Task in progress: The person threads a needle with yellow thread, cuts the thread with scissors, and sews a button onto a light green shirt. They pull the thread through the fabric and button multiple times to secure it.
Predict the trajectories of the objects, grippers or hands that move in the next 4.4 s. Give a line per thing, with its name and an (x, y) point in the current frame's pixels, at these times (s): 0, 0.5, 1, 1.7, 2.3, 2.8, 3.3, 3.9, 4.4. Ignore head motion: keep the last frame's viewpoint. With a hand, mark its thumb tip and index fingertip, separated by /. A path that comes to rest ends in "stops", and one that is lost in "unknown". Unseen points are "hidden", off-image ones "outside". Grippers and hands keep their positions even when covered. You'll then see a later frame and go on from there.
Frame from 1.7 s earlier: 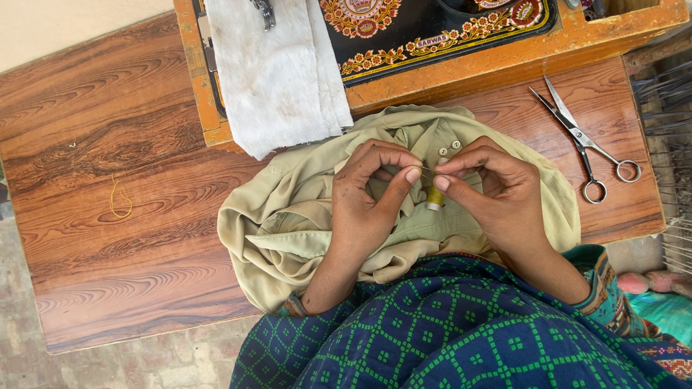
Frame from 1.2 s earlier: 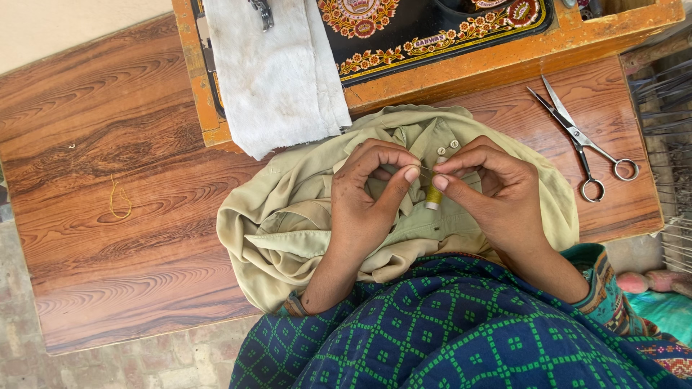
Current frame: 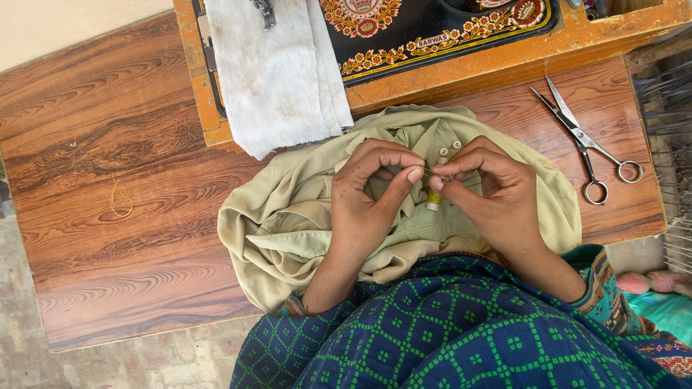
sewing needle: (427, 170) (422, 168) (431, 169) (444, 170) (398, 203) (383, 208) (363, 235) (330, 278) (295, 238)
strand of yellow thread: hidden hidden hidden hidden (422, 173) (410, 98) (458, 121) (396, 223) (428, 190)
left hand: (420, 170)/(418, 165) (417, 172)/(415, 166) (417, 178)/(424, 161) (436, 183)/(433, 174) (397, 212)/(393, 196) (385, 223)/(387, 215) (381, 221)/(377, 216) (339, 272)/(327, 272) (313, 236)/(305, 229)
right hand: (434, 183)/(437, 172) (431, 175)/(432, 164) (436, 165)/(441, 161) (469, 162)/(467, 157) (456, 133)/(454, 128) outside/(468, 8) (538, 63)/(541, 26) (437, 202)/(440, 187) (558, 144)/(527, 166)

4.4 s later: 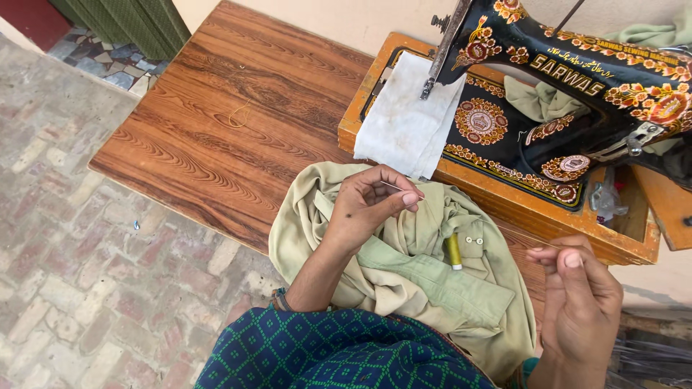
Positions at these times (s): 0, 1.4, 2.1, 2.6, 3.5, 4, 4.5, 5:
sewing needle: (400, 190) (439, 218) (406, 212) (386, 201) (321, 191) (291, 176) (233, 163) (162, 170)
spool of yellow thread: (453, 251) (453, 251) (453, 251) (453, 251) (543, 286) (514, 302) (495, 291) (437, 297)
strand of yellow thread: (492, 225) (471, 247) (471, 246) (477, 241) (432, 242) (406, 238) (374, 234) (320, 206)
left hand: (413, 197)/(410, 191) (453, 224)/(448, 219) (417, 212)/(413, 212) (399, 202)/(393, 199) (338, 186)/(329, 185) (308, 168)/(297, 170) (250, 153)/(240, 159) (175, 160)/(165, 165)
right hand: (572, 256)/(546, 261) (477, 262)/(492, 233) (547, 265)/(532, 271) (546, 264)/(560, 259) (551, 300)/(533, 276) (489, 301)/(497, 290) (478, 304)/(481, 289) (426, 310)/(431, 300)

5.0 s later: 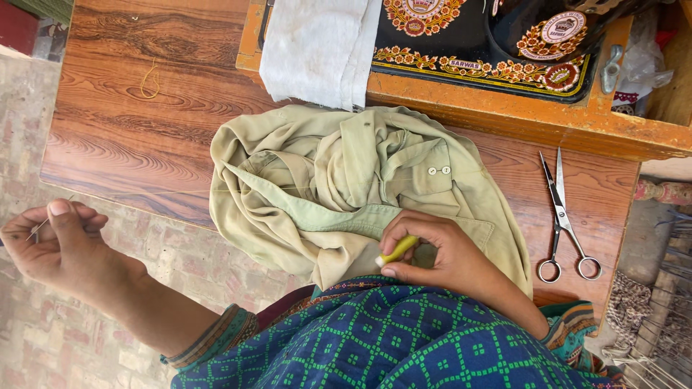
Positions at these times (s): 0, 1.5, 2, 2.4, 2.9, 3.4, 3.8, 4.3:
sewing needle: (45, 221) (138, 175) (113, 171) (119, 171) (142, 159) (155, 136) (155, 121) hidden
spool of yellow thread: (398, 250) (504, 193) (514, 197) (541, 207) (594, 210) (583, 225) (545, 239) (493, 235)
strand of yellow thread: (227, 194) (316, 189) (310, 180) (320, 183) (371, 179) (364, 182) (347, 186) (329, 189)
left hand: (57, 204)/(44, 215) (155, 159)/(145, 166) (134, 158)/(124, 165) (139, 151)/(129, 159) (149, 147)/(147, 150) (165, 138)/(164, 140) (159, 124)/(156, 125) (163, 104)/(134, 96)
right hand: (387, 268)/(391, 255) (502, 214)/(500, 201) (480, 192)/(493, 180) (503, 196)/(508, 191) (582, 223)/(574, 229) (571, 240)/(565, 246) (532, 253)/(521, 252) (476, 246)/(473, 244)

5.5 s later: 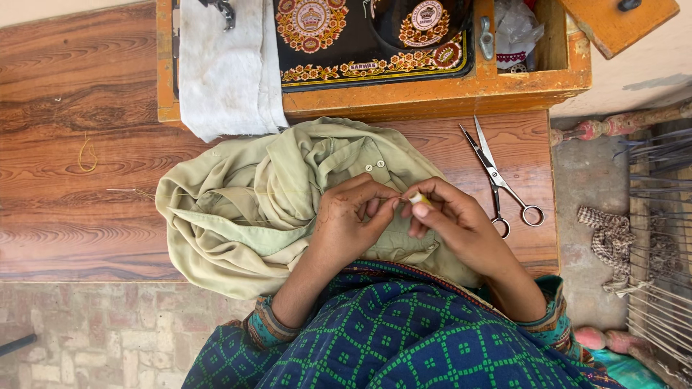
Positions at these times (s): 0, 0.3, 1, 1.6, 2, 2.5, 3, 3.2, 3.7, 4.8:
spool of yellow thread: (421, 202) (420, 185) stops
metal scissors: (495, 176) (495, 176) (491, 175) (510, 207) (493, 267) (431, 240) (436, 249) (428, 248) (407, 223) (487, 189)
strand of yellow thread: (259, 197) (237, 207) (232, 204) (260, 203) (268, 209) (260, 198) (257, 196) (249, 198) stops
left hand: (394, 202)/(396, 197) (390, 195)/(391, 193) (392, 192)/(397, 173) (398, 189)/(404, 172) (392, 181)/(397, 168) (394, 181)/(391, 181) (382, 186)/(381, 173) (381, 192)/(387, 181) (386, 192)/(382, 169) (376, 189)/(362, 152)
right hand: (415, 206)/(400, 199) (495, 212)/(510, 193) (493, 229)/(527, 199) (539, 251)/(553, 216) (498, 334)/(479, 287) (483, 276)/(425, 277) (485, 279)/(429, 286) (477, 277)/(424, 287) (442, 257)/(397, 256) (480, 235)/(490, 209)

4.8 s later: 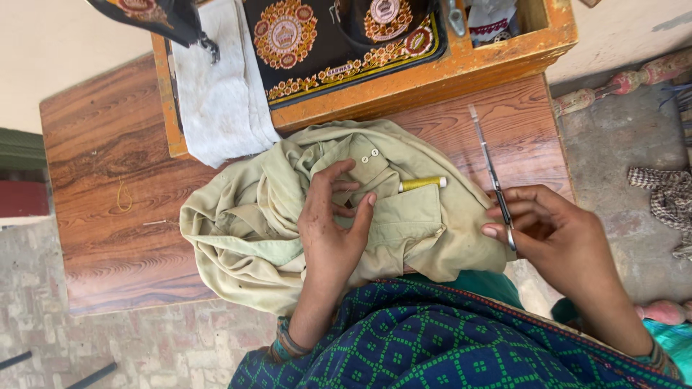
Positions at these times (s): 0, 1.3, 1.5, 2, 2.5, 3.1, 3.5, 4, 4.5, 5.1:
sewing needle: (156, 223) (156, 223) (156, 223) (156, 223) (156, 223) (157, 228) (159, 255) (178, 273) (196, 288) (136, 303)
spool of yellow thread: (423, 184) (217, 111) (221, 121) (203, 104) (186, 88) (202, 71) stops
metal scissors: (494, 180) (468, 169) (468, 169) (468, 169) (468, 169) hidden hidden hidden hidden hidden
strand of yellow thread: (249, 218) hidden hidden hidden hidden (199, 209) (177, 231) (171, 216) (183, 216) (141, 257)
left hand: (370, 197)/(349, 163) (222, 132)/(202, 114) (199, 181)/(177, 166) (143, 253)/(131, 249) (128, 237)/(125, 232) (155, 232)/(149, 229) (160, 270)/(158, 257) (153, 303)/(143, 299) (189, 287)/(196, 287) (147, 302)/(140, 298)
right hand: (489, 230)/(501, 201) (406, 239)/(400, 213) (393, 242)/(385, 218) (263, 164)/(225, 153) (176, 113)/(163, 98) (182, 258)/(174, 237) (140, 276)/(129, 266) (177, 302)/(158, 276) (178, 297)/(168, 286) (133, 311)/(128, 305)

